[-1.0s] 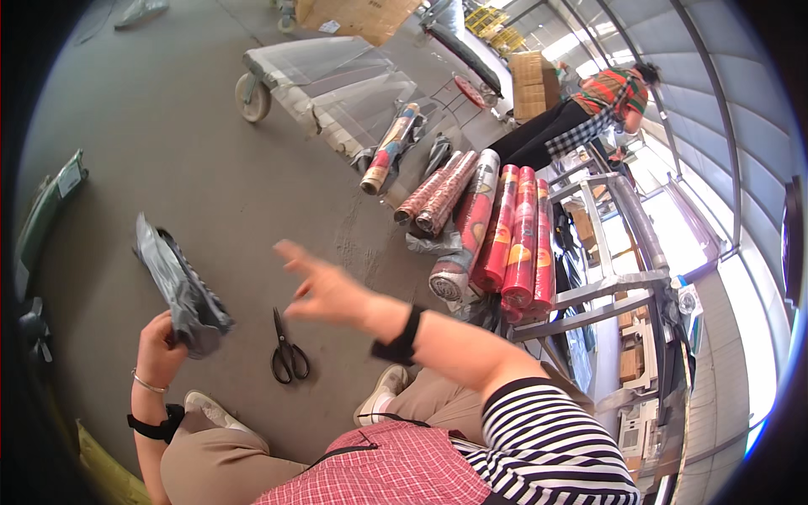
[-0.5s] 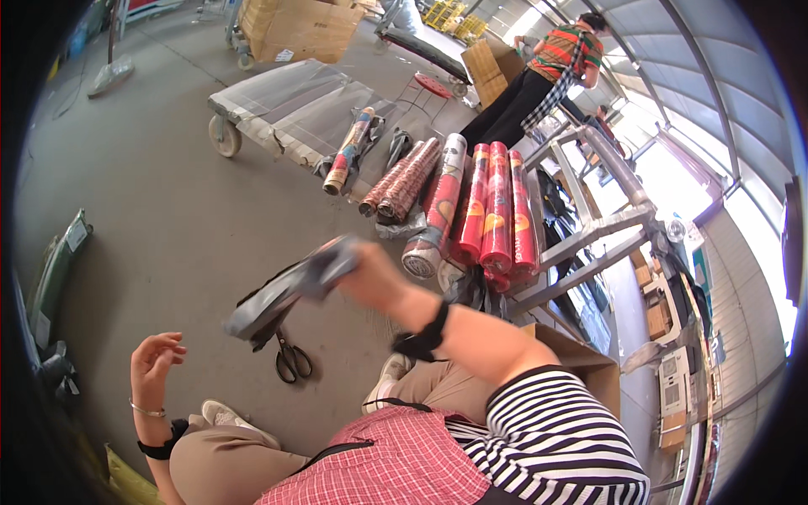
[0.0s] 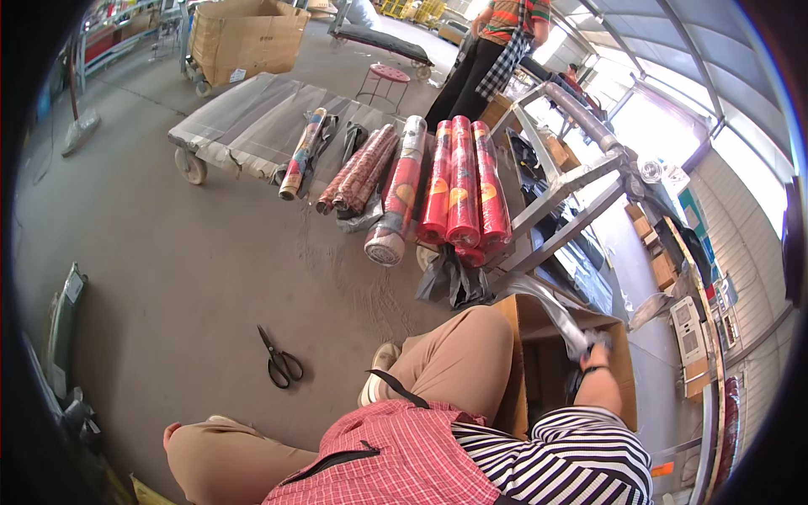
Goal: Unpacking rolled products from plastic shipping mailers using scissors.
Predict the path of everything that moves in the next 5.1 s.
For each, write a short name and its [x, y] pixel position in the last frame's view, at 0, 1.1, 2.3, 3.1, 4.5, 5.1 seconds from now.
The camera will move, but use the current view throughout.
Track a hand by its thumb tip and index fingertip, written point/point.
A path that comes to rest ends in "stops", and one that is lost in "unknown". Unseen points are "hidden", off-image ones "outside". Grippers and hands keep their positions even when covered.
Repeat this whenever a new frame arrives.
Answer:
large yellow plastic package: [149, 494] [149, 494] outside hidden hidden outside
left hand: [180, 430]/[184, 427] [242, 464]/[241, 459] outside [177, 440]/[187, 446] [251, 497]/[259, 494] outside
right hand: [585, 347]/[587, 344] [374, 272]/[364, 266] [297, 368]/[306, 366] [305, 352]/[311, 350] [319, 338]/[326, 337] [378, 332]/[384, 331]

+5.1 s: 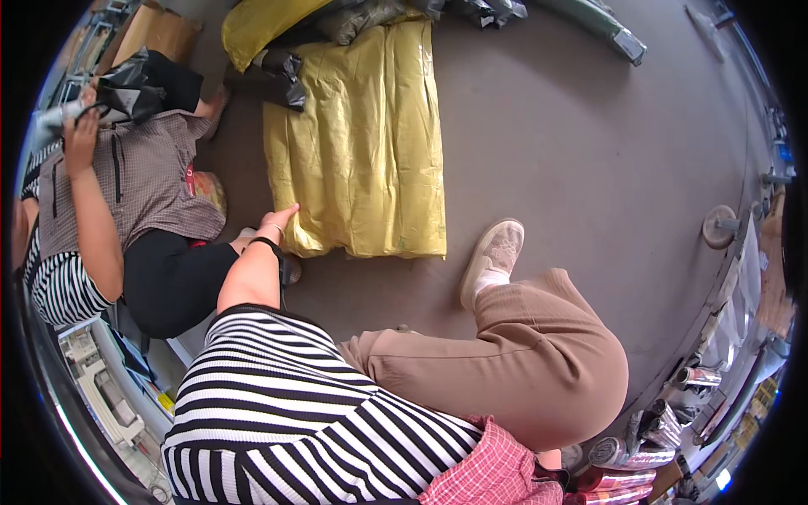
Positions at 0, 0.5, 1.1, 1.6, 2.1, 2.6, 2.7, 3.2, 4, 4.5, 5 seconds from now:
black scissors: hidden hidden hidden hidden hidden [587, 279] [587, 259] [587, 273] [633, 322] [561, 334] [535, 327]
large yellow plastic package: [360, 145] [417, 144] [514, 122] [529, 117] [533, 120] [568, 132] [572, 137] [581, 141] [621, 175] [622, 167] [622, 167]
left hand: [297, 205]/[290, 215] [380, 200]/[374, 212] [578, 192]/[575, 198] [428, 169]/[412, 163] [444, 163]/[434, 180] [509, 190]/[504, 207] [547, 219]/[543, 240] [475, 127]/[457, 115] [537, 247]/[524, 238] [474, 136]/[461, 128] [475, 93]/[524, 9]
right hand: [542, 421]/[538, 423] [535, 415]/[531, 417] [534, 414]/[529, 415] [544, 390]/[538, 390] [539, 372]/[536, 376] [563, 276]/[558, 279] [578, 256]/[562, 253] [577, 260]/[565, 260] [619, 311]/[617, 316] [543, 337]/[547, 340] [533, 333]/[528, 336]

